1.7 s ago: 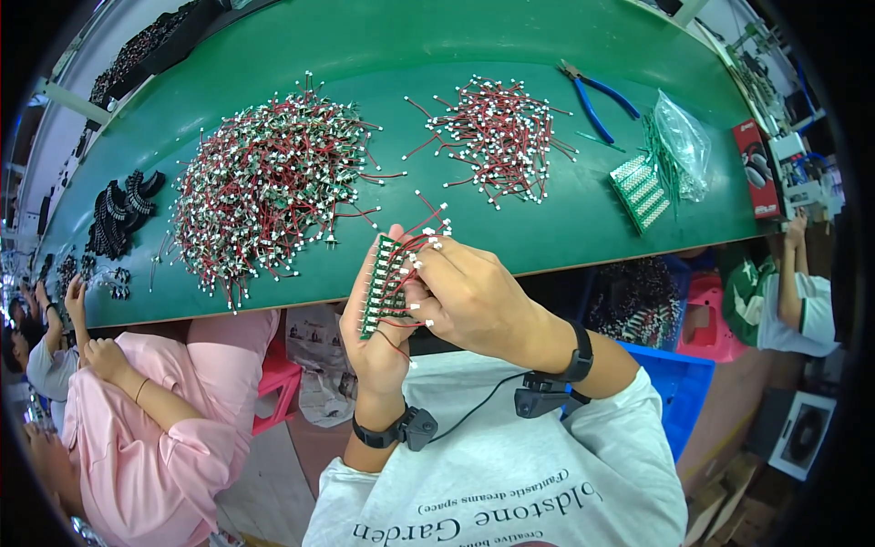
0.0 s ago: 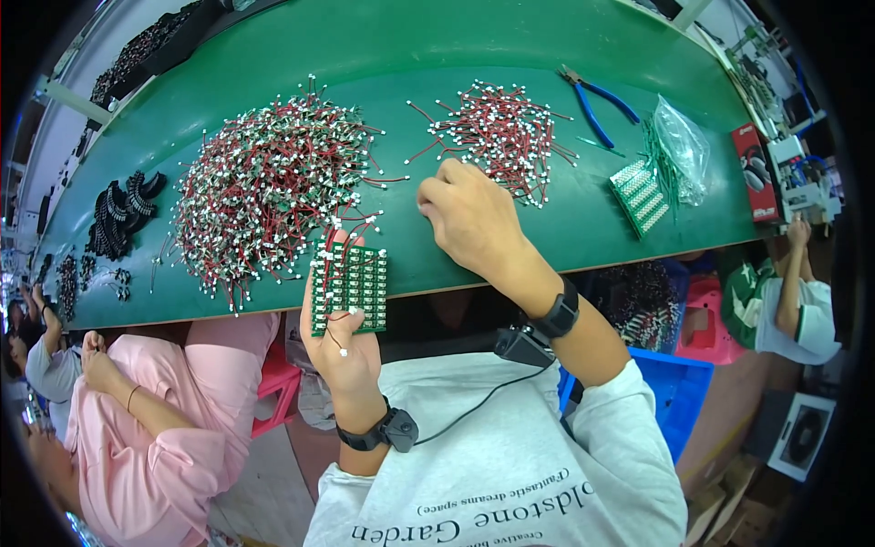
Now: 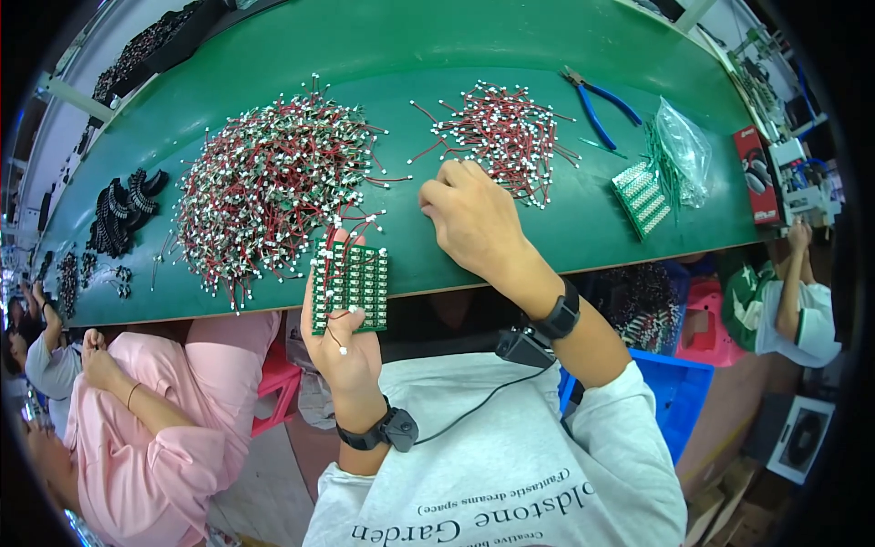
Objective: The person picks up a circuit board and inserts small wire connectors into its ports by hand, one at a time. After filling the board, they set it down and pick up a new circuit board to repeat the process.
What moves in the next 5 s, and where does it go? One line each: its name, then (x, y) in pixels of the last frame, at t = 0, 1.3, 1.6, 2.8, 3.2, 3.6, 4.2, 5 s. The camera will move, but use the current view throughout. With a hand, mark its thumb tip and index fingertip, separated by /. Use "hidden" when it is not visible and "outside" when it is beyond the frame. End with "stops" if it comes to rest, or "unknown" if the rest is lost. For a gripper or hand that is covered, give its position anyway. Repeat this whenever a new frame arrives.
green circuit board: (350, 289) (376, 287) (384, 286) (382, 291) (382, 286) (387, 280) (396, 283) (373, 280)
red wire with white connectors: hidden hidden hidden (446, 183) (442, 224) (404, 271) hidden hidden
left hand: (359, 314)/(332, 246) (404, 300)/(360, 242) (416, 300)/(366, 234) (379, 304)/(377, 241) (391, 299)/(380, 242) (413, 300)/(393, 252) (420, 306)/(383, 245) (389, 292)/(367, 248)
right hand: (431, 208)/(435, 197) (400, 293)/(406, 282) (407, 301)/(417, 285) (459, 182)/(458, 171) (454, 228)/(452, 222) (412, 290)/(415, 280) (429, 297)/(421, 279) (502, 199)/(506, 193)

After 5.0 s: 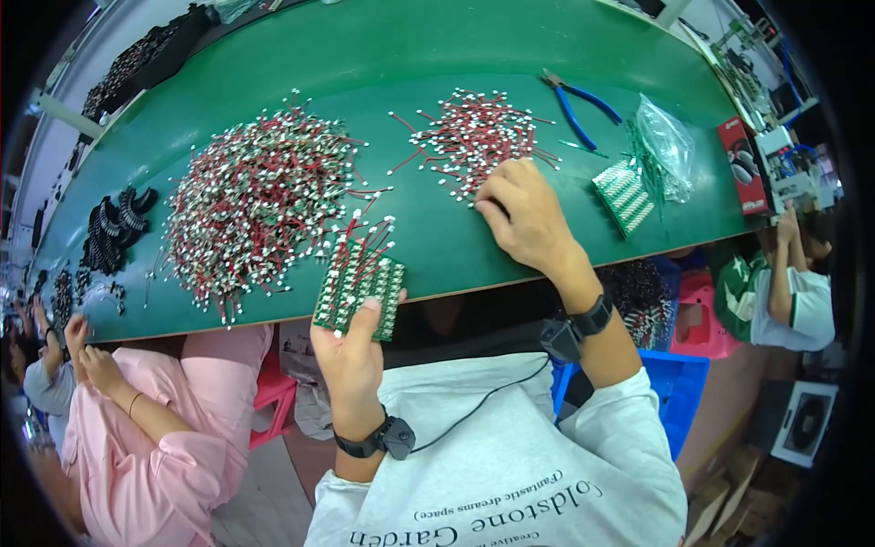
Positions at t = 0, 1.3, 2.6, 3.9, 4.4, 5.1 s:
green circuit board: (360, 290) (372, 282) (391, 283) (382, 289) (383, 286) (353, 286)
red wire with white connectors: hidden (476, 163) (424, 249) (423, 255) (417, 257) (389, 232)
left hand: (375, 301)/(352, 259) (397, 297)/(366, 243) (414, 298)/(395, 264) (405, 303)/(384, 272) (405, 307)/(374, 252) (372, 299)/(350, 259)
right hand: (484, 205)/(488, 199) (478, 163)/(478, 158) (428, 254)/(430, 241) (426, 259)/(431, 252) (422, 264)/(417, 252) (450, 222)/(444, 202)

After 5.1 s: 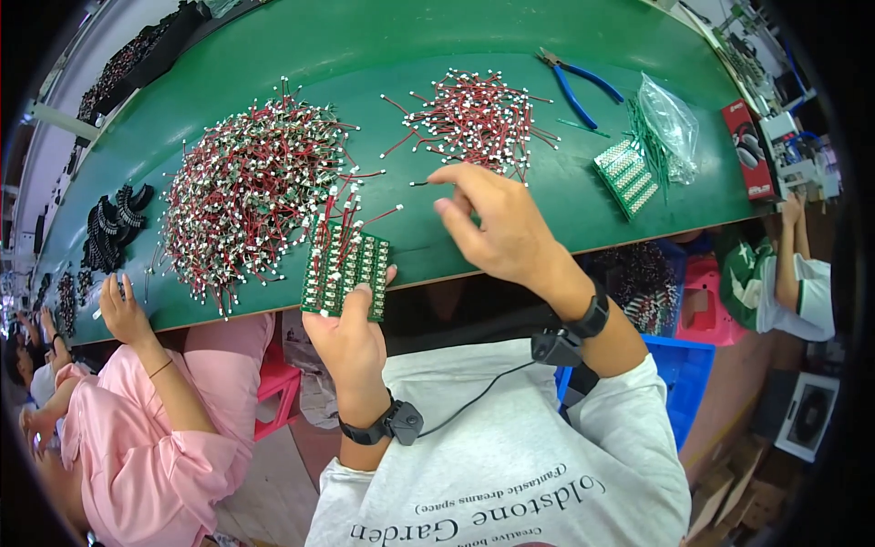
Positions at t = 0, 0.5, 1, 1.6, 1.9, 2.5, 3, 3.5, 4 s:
green circuit board: (346, 272) (355, 269) (350, 272) (362, 272) (366, 276) (370, 278) (376, 274) (361, 278) (342, 279)
red wire with white connectors: hidden (458, 165) (432, 198) (413, 218) (415, 217) (418, 217) (419, 224) (409, 223) (395, 231)
left hand: (365, 285)/(342, 245) (369, 283)/(351, 238) (365, 285)/(345, 240) (387, 288)/(360, 247) (390, 287)/(354, 241) (394, 292)/(359, 238) (395, 291)/(357, 234) (383, 292)/(343, 238) (362, 295)/(332, 244)
right hand: (445, 204)/(438, 183) (475, 161)/(448, 114) (440, 201)/(428, 192) (412, 248)/(413, 242) (411, 250)/(417, 243) (418, 253)/(418, 245) (415, 263)/(417, 254) (414, 250)/(411, 239) (466, 154)/(466, 149)

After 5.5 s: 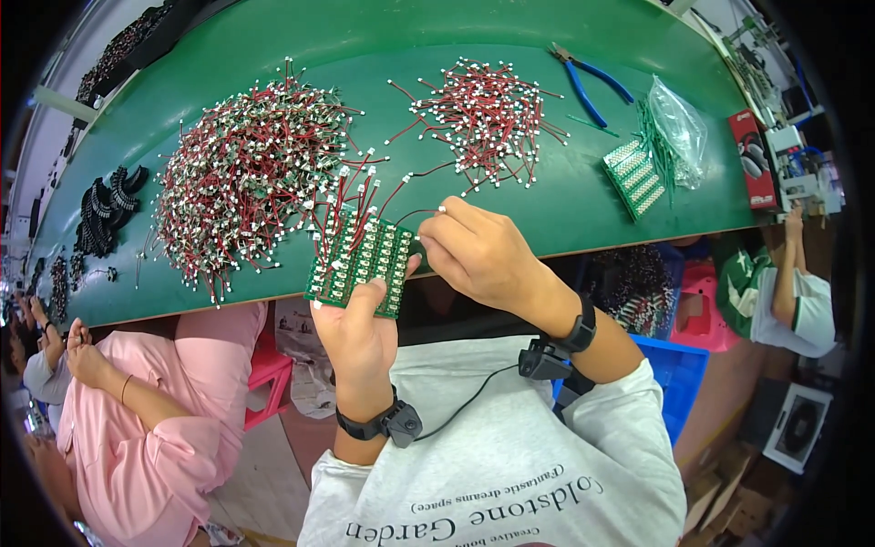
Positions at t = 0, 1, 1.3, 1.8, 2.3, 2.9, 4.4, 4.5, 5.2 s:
green circuit board: (361, 263) (392, 260) (364, 268) (353, 267) (369, 268) (380, 268) (341, 265) (343, 264) (352, 266)
black wire with white connectors: (418, 238) (447, 237) (425, 233) (415, 228) hidden hidden hidden hidden hidden
left hand: (380, 281)/(360, 228) (418, 278)/(383, 221) (385, 277)/(354, 221) (372, 289)/(347, 230) (394, 287)/(360, 231) (404, 288)/(370, 230) (364, 282)/(330, 228) (364, 283)/(330, 230) (377, 277)/(333, 228)
right hand: (430, 239)/(431, 233) (453, 250)/(440, 240) (454, 233)/(450, 219) (481, 157)/(479, 149) (408, 246)/(410, 235) (416, 252)/(414, 239) (399, 243)/(396, 232) (394, 250)/(393, 239) (395, 252)/(398, 238)

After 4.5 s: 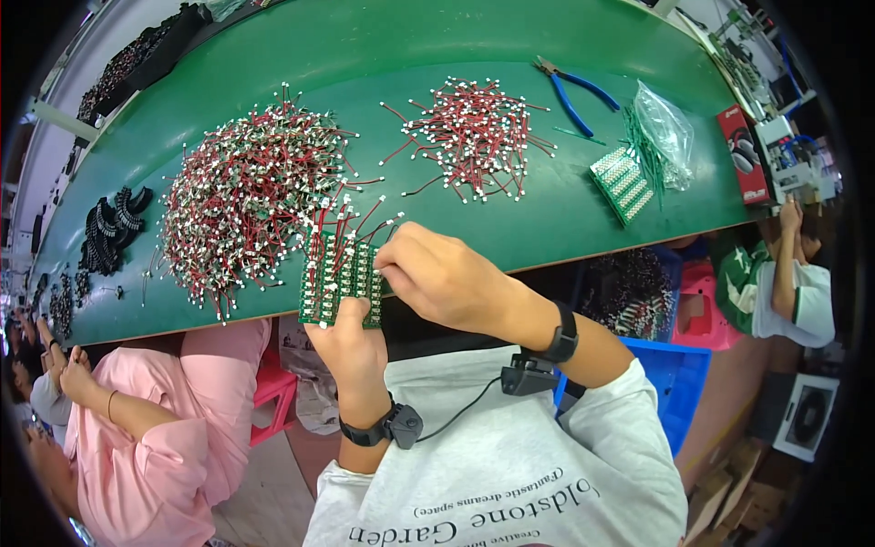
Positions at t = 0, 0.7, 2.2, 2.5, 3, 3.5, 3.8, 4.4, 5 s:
green circuit board: (342, 282) (351, 283) (341, 286) (349, 287) (357, 278) (369, 284) (373, 282) (314, 296) (317, 295)
red wire with white connectors: hidden hidden (477, 160) (479, 139) (421, 281) (416, 260) (413, 265) hidden hidden
black wire with white connectors: (422, 187) (422, 187) (422, 187) (422, 187) (422, 187) (422, 187) (422, 187) (411, 187) (396, 187)
left hand: (362, 299)/(329, 249) (374, 292)/(331, 248) (359, 302)/(322, 248) (368, 307)/(333, 247) (381, 300)/(343, 242) (392, 308)/(346, 248) (398, 289)/(352, 242) (338, 319)/(297, 263) (339, 318)/(307, 260)
right hand: (389, 267)/(388, 256) (391, 269)/(393, 255) (487, 164)/(484, 155) (485, 148)/(483, 137) (435, 278)/(430, 272) (423, 270)/(427, 262) (420, 275)/(418, 261) (411, 216)/(410, 203) (401, 188)/(398, 178)

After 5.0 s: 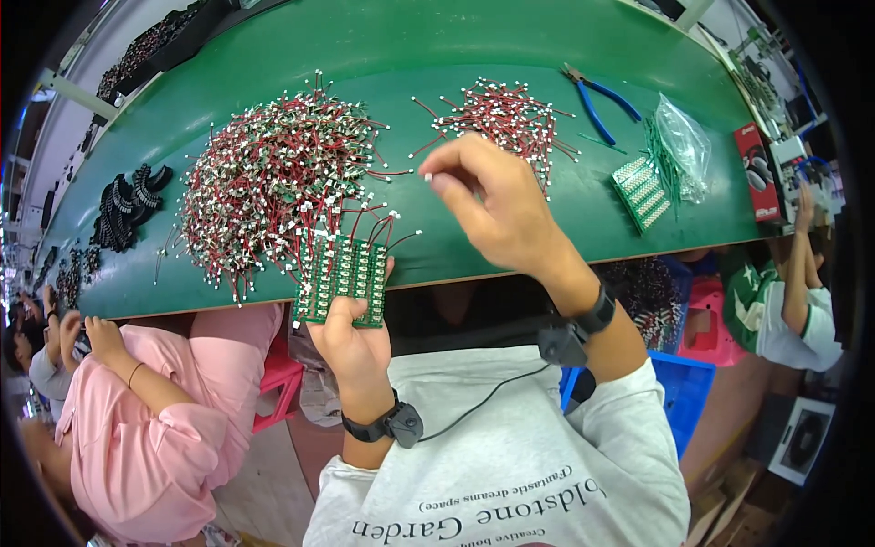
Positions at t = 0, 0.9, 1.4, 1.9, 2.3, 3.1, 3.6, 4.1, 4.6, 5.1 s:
green circuit board: (340, 280) (369, 276) (384, 279) (342, 273) (340, 240) (355, 232) (357, 233) (368, 226) stops
black wire with white connectors: (435, 176) (401, 252) hidden hidden hidden hidden hidden hidden hidden hidden
left hand: (362, 304)/(332, 244) (397, 303)/(358, 243) (404, 298)/(366, 242) (361, 296)/(328, 239) (359, 266)/(321, 209) (382, 257)/(345, 212) (386, 261)/(356, 209) (393, 249)/(341, 199) (392, 246)/(338, 195) (389, 250)/(348, 199)
right hand: (437, 179)/(435, 169) (404, 271)/(404, 257) (416, 268)/(413, 255) (448, 138)/(442, 129) (421, 149)/(420, 143) (392, 217)/(392, 205) (394, 217)/(400, 200) (400, 217)/(401, 202) (402, 204)/(398, 195) (400, 204)/(393, 189)

